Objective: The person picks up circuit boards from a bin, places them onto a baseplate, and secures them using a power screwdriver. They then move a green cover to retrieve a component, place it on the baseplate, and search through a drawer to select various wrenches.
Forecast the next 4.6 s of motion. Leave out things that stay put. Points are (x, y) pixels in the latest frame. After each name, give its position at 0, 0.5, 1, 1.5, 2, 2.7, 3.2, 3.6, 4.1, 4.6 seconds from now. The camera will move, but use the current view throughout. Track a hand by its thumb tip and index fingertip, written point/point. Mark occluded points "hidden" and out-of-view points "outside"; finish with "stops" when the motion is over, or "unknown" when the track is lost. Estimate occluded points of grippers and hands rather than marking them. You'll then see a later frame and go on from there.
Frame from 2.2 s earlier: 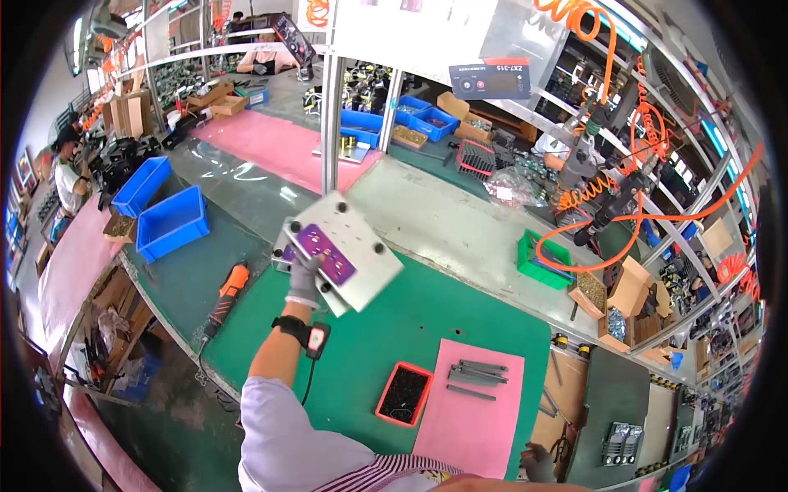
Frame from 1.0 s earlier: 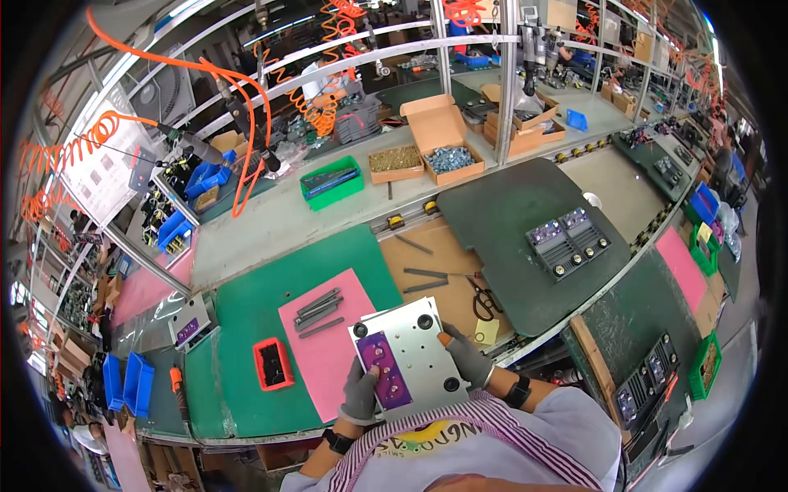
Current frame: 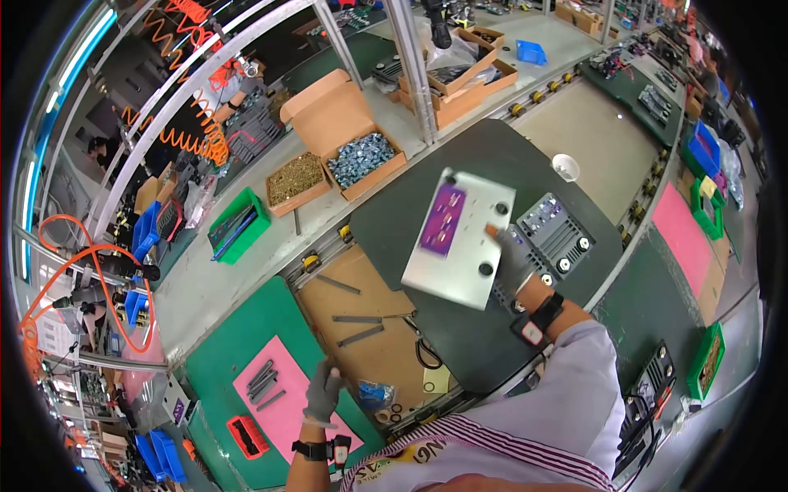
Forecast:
silver baseplate with purple board: (459, 237) (484, 147) (470, 157) hidden hidden hidden hidden hidden hidden hidden
left hand: (337, 373)/(335, 362) (380, 401)/(371, 394) (365, 435)/(358, 429) outside outside outside outside outside outside outside
right hand: (489, 232)/(483, 228) (502, 142)/(500, 145) (482, 147)/(486, 138) (274, 296)/(275, 287) (208, 479)/(210, 474) outside outside unknown

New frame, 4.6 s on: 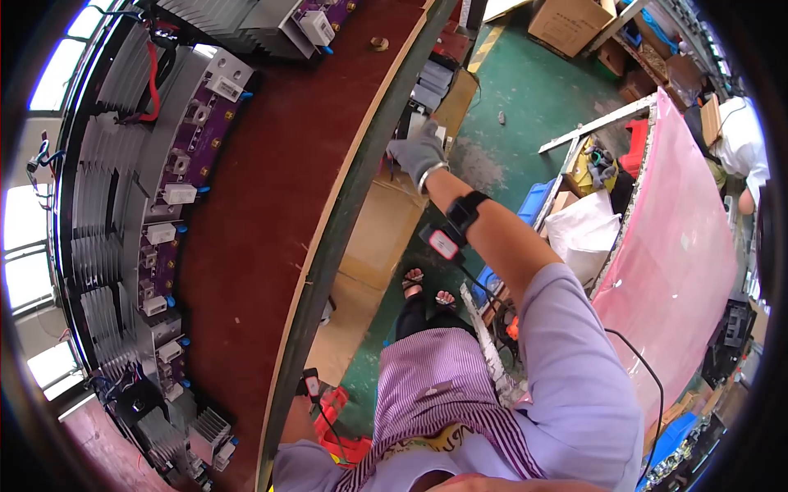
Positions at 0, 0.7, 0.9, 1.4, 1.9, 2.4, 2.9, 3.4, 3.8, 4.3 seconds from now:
wired circuit board and heatsink assembly: (412, 133) (415, 212) (416, 233) (643, 332) (655, 399) (625, 374) (618, 373) (619, 373) (620, 374) (619, 384)
wired circuit board and heatsink assembly: hidden hidden hidden hidden (469, 167) (409, 86) (367, 95) (371, 151) (346, 263) (321, 451)
left hand: (314, 314)/(305, 300) (333, 324)/(318, 296) (337, 327)/(323, 297) (418, 367)/(416, 322) (628, 425)/(648, 395) (370, 122)/(346, 107) (337, 120)/(321, 91) (353, 168)/(323, 148) (339, 259)/(319, 245) (332, 404)/(320, 398)
right hand: (394, 151)/(433, 124) (431, 224)/(420, 199) (437, 238)/(423, 210) (675, 382)/(686, 303) (649, 423)/(664, 400) (621, 405)/(646, 381) (609, 406)/(639, 381) (617, 402)/(639, 386) (613, 411)/(636, 392) (614, 414)/(635, 395)

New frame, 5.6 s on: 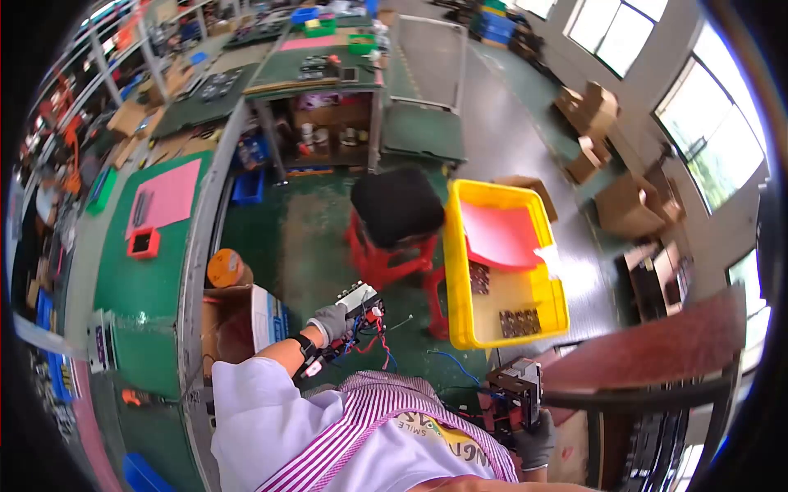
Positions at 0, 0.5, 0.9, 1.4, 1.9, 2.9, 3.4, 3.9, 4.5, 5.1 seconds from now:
wired circuit board and heatsink assembly: (513, 395) (427, 206) (311, 124) (288, 65) (271, 58) stops
wired circuit board and heatsink assembly: (352, 320) (241, 272) (194, 211) (194, 137) (177, 118) (229, 45) stops
left hand: (350, 318)/(338, 313) (226, 258)/(216, 264) (183, 204)/(178, 208) (187, 114)/(182, 119) (176, 92)/(171, 97) (214, 120)/(211, 126) (227, 110)/(227, 112) (310, 32)/(310, 31) (390, 68)/(389, 69) (391, 69)/(390, 69)
right hand: (509, 417)/(532, 412) (437, 216)/(450, 199) (321, 122)/(325, 106) (296, 60)/(299, 51) (267, 51)/(278, 51) (262, 59)/(273, 58) (293, 45)/(303, 46) (399, 62)/(404, 67) (419, 137)/(418, 142) (392, 147)/(389, 149)

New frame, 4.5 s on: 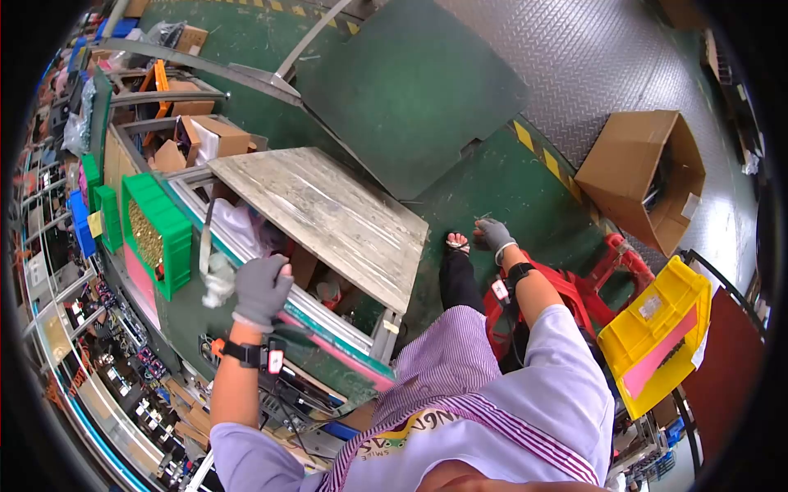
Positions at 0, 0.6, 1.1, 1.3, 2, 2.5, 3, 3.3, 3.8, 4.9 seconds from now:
large dark green board: (410, 92) (411, 109) (409, 110) (411, 109) (424, 98) (429, 156) (444, 263) (387, 237) (218, 426) (247, 459)
left hand: (292, 271)/(287, 264) (289, 261)/(288, 259) (289, 266)/(288, 264) (291, 266)/(287, 265) (287, 265)/(286, 260) (299, 254)/(315, 260) (277, 255)/(302, 233) (236, 260)/(258, 247) outside (265, 461)/(268, 459)
right hand: (478, 219)/(478, 218) (407, 187)/(405, 189) (413, 192)/(411, 193) (409, 190)/(410, 191) (460, 167)/(463, 174) (435, 263)/(417, 260) (576, 241)/(558, 241) (534, 248)/(527, 261) (508, 335)/(471, 320) (234, 445)/(235, 443)

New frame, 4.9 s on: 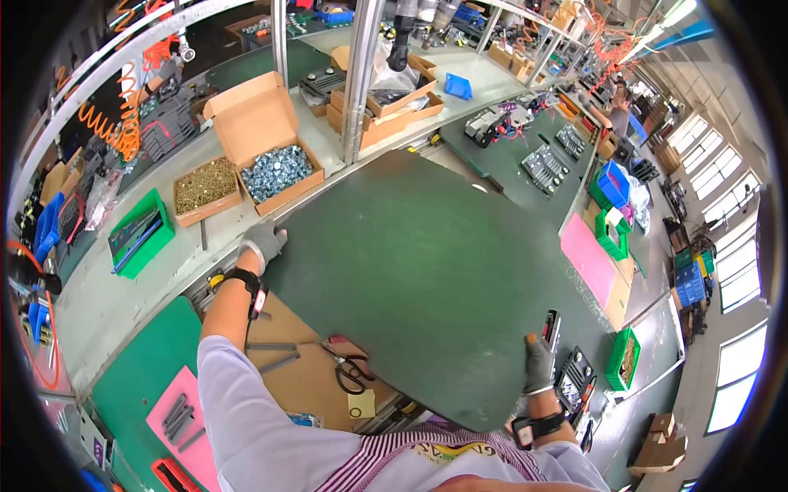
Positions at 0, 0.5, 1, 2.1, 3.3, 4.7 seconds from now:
wired circuit board and heatsink assembly: (550, 332) (550, 332) (538, 346) (634, 321) (290, 243) (303, 238)
large dark green board: (412, 283) (407, 271) (409, 273) (402, 283) (391, 290) (391, 290)
left hand: (285, 236)/(275, 234) (340, 337)/(321, 311) (360, 359)/(352, 350) (365, 381)/(370, 384) (354, 399)/(349, 394) (111, 455)/(113, 451)
right hand: (526, 344)/(524, 345) (472, 357)/(471, 354) (547, 349)/(568, 343) (647, 329)/(653, 321) (305, 251)/(271, 221) (266, 485)/(260, 466)

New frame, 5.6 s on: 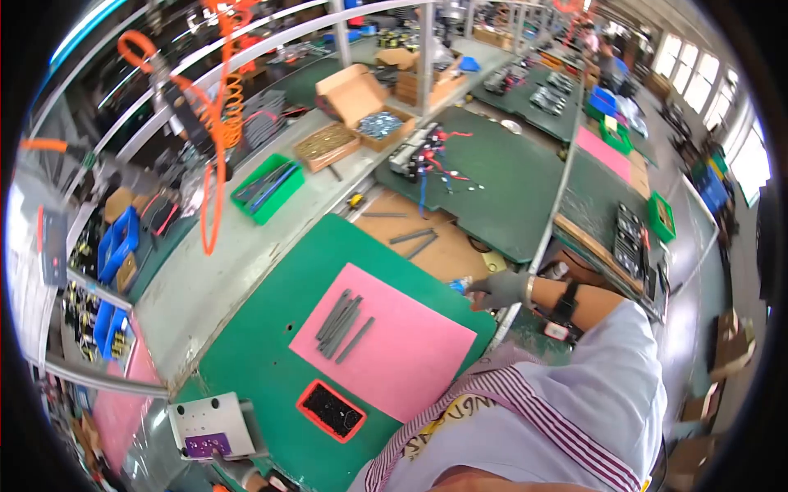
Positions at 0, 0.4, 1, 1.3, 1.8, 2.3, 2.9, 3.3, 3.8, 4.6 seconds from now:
silver baseplate with purple board: (211, 428) (453, 270) (518, 128) (475, 105) (470, 114) stops
gray vented panel with purple board: (627, 225) (627, 225) (627, 225) (627, 225) (627, 225) (623, 226) (613, 210) (593, 234) (588, 242) (523, 196)
gray vented panel with purple board: (627, 255) (627, 255) (627, 255) (627, 255) (627, 255) (627, 255) (627, 255) (627, 255) (622, 254) (537, 161)
left hand: (210, 450)/(214, 437) (422, 289)/(419, 272) (487, 227)/(477, 234) (492, 247)/(476, 255) (494, 240)/(486, 244) (496, 243)/(493, 243) (535, 263)/(529, 264) (545, 266)/(537, 270) (538, 271)/(523, 278) (484, 263)/(475, 264)
right hand: (472, 310)/(466, 294) (487, 240)/(456, 258) (531, 130)/(522, 133) (482, 105)/(480, 108) (488, 115)/(484, 118) (632, 229)/(634, 220) (631, 217)/(630, 212) (611, 237)/(606, 227) (617, 239)/(617, 238) (530, 168)/(530, 164)

